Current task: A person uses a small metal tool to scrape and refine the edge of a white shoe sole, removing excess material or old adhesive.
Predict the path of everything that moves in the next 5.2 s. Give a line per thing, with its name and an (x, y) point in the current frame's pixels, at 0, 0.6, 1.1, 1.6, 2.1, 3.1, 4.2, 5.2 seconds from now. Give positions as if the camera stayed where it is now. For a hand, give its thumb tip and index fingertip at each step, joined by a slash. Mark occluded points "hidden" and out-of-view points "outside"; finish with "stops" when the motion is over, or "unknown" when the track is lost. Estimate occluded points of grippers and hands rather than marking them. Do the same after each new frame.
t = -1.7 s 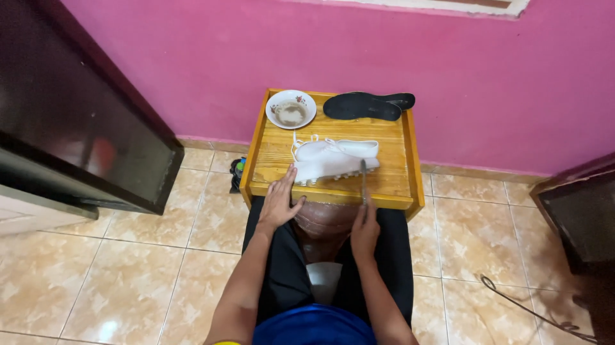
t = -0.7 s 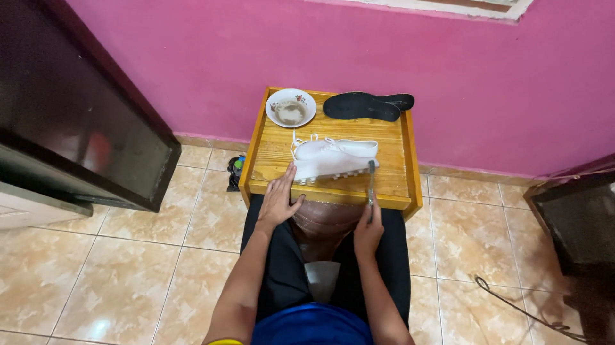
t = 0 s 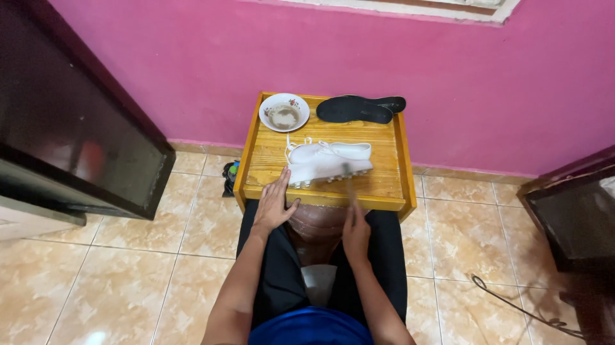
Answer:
small gray toothbrush-like tool: (351, 188) (366, 185) (372, 186) (362, 186) (363, 186) (359, 189) (355, 190) (345, 187)
right hand: (356, 206)/(358, 195) (367, 204)/(373, 192) (369, 205)/(378, 192) (357, 211)/(364, 195) (356, 211)/(361, 197) (357, 212)/(362, 198) (354, 210)/(358, 196) (352, 210)/(353, 200)

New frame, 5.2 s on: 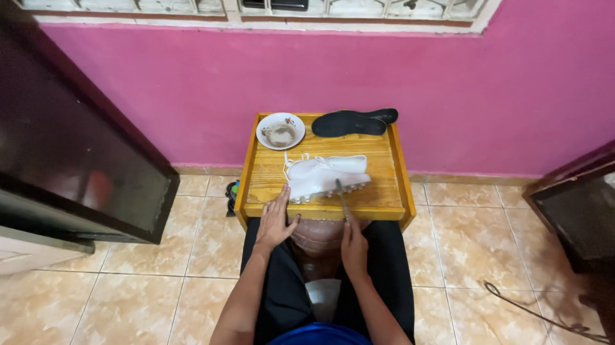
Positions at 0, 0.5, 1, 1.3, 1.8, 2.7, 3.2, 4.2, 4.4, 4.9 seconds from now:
small gray toothbrush-like tool: (344, 202) (362, 201) (369, 199) (367, 197) (350, 202) (362, 196) (367, 199) (336, 211) (361, 199) (360, 202)
right hand: (352, 225)/(353, 214) (360, 223)/(363, 213) (366, 220)/(367, 213) (362, 220)/(366, 210) (350, 223)/(351, 217) (359, 223)/(363, 212) (360, 223)/(363, 213) (344, 227)/(348, 219) (356, 222)/(358, 218) (358, 224)/(361, 216)

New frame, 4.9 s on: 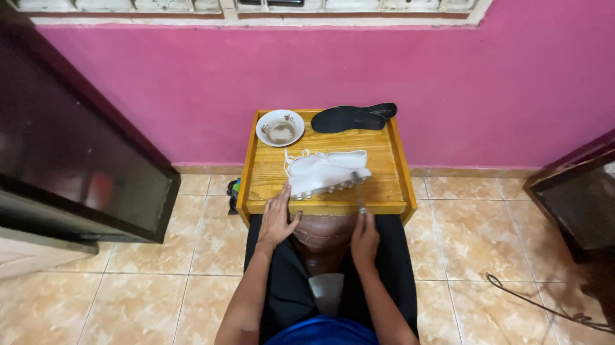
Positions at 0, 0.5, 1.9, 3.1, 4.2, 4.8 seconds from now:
small gray toothbrush-like tool: (359, 196) (348, 199) (370, 196) (362, 196) (346, 200) (352, 201)

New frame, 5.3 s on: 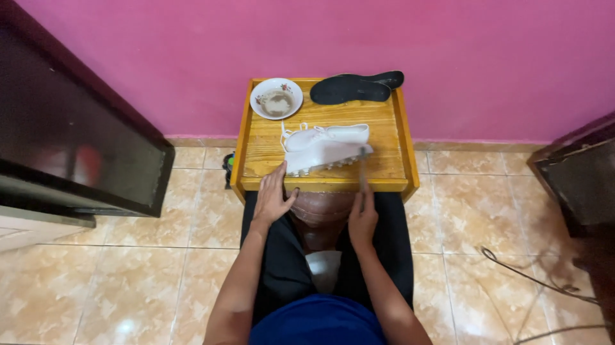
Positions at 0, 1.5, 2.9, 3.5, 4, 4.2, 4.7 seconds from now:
small gray toothbrush-like tool: (363, 172) (355, 172) (337, 179) (328, 179) (327, 177) (313, 183) (320, 178)
right hand: (365, 193)/(369, 180) (358, 196)/(362, 181) (339, 200)/(343, 186) (328, 200)/(331, 182) (324, 199)/(327, 186) (327, 200)/(329, 187) (322, 198)/(322, 183)

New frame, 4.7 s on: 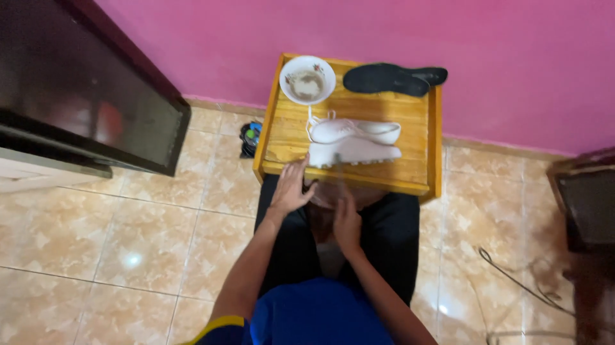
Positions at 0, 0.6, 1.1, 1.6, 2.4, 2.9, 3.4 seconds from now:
small gray toothbrush-like tool: (341, 179) (338, 179) (326, 178) (345, 176) (364, 178) (370, 177) (379, 174)
right hand: (340, 199)/(342, 184) (336, 200)/(337, 183) (333, 198)/(332, 183) (352, 199)/(353, 183) (373, 200)/(377, 185) (378, 196)/(381, 181) (380, 196)/(384, 182)

